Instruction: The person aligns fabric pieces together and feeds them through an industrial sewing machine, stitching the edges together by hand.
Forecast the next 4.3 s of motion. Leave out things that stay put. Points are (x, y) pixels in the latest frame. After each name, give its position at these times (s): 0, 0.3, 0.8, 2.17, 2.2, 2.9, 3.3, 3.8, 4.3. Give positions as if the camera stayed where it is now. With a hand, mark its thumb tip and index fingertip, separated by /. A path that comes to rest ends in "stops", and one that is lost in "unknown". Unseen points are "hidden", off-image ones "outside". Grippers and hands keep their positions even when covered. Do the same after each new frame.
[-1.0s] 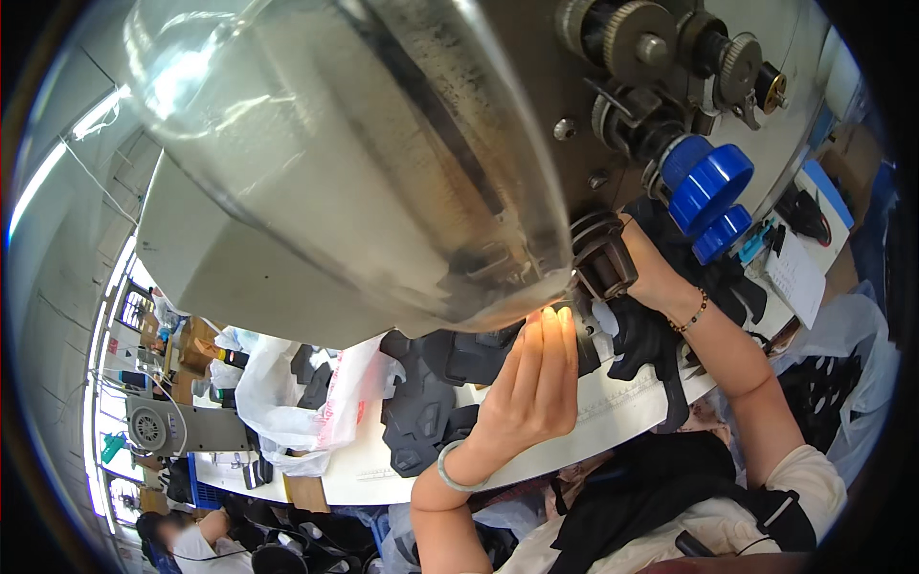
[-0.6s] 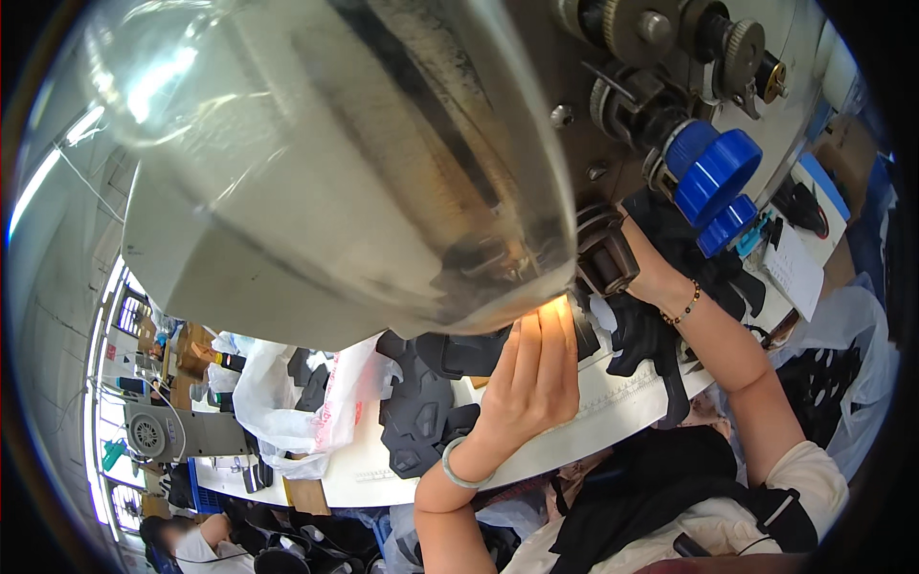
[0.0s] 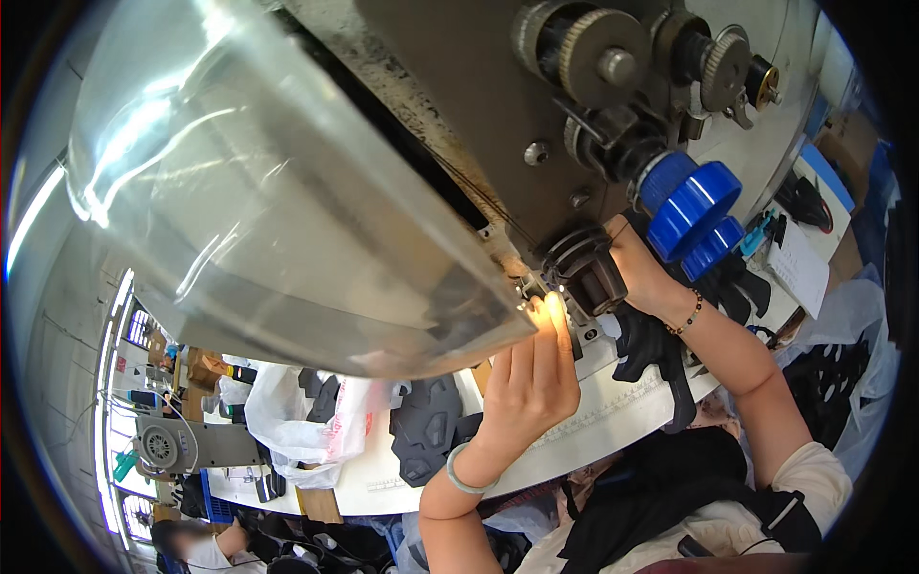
black fabric shoe upper: (632, 218) (620, 213) (605, 220) (543, 306) (545, 306) (671, 227) (678, 229) (615, 264) (684, 236)
left hand: (543, 335)/(546, 307) (549, 324)/(546, 301) (545, 323)/(540, 306) (522, 330)/(519, 310) (522, 330)/(520, 310) (513, 327)/(503, 317) (516, 323)/(502, 310) (511, 322)/(503, 305) (588, 338)/(604, 317)
right hand: (561, 255)/(551, 248) (568, 243)/(559, 251) (573, 243)/(558, 252) (600, 272)/(559, 270) (602, 273)/(560, 270) (593, 278)/(569, 261) (590, 271)/(568, 254) (602, 256)/(587, 246) (645, 336)/(630, 304)

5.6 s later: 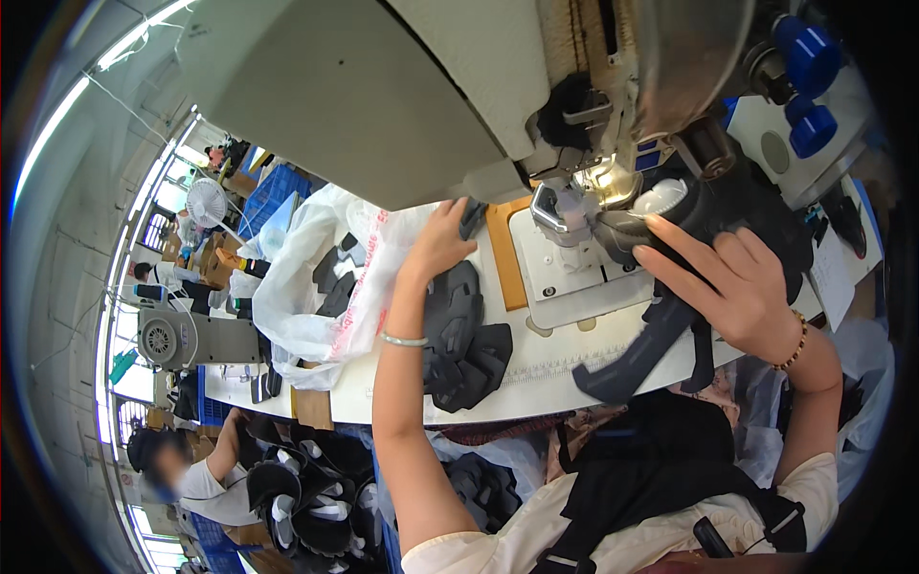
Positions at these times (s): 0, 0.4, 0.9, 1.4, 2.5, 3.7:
black fabric shoe upper: (711, 237) (711, 201) (729, 198) (727, 181) (706, 181) (700, 168)
black embossed fabric panel: (471, 220) (422, 225) (603, 253) (617, 282) (625, 282) (606, 281)
left hand: (469, 237)/(462, 199) (425, 222)/(412, 199) (616, 322)/(633, 286) (555, 285)/(602, 247) (578, 273)/(595, 231) (558, 267)/(576, 223)
right hand: (696, 279)/(658, 247) (659, 252)/(622, 229) (657, 255)/(611, 223) (659, 246)/(618, 229) (672, 247)/(648, 221) (662, 238)/(642, 208)

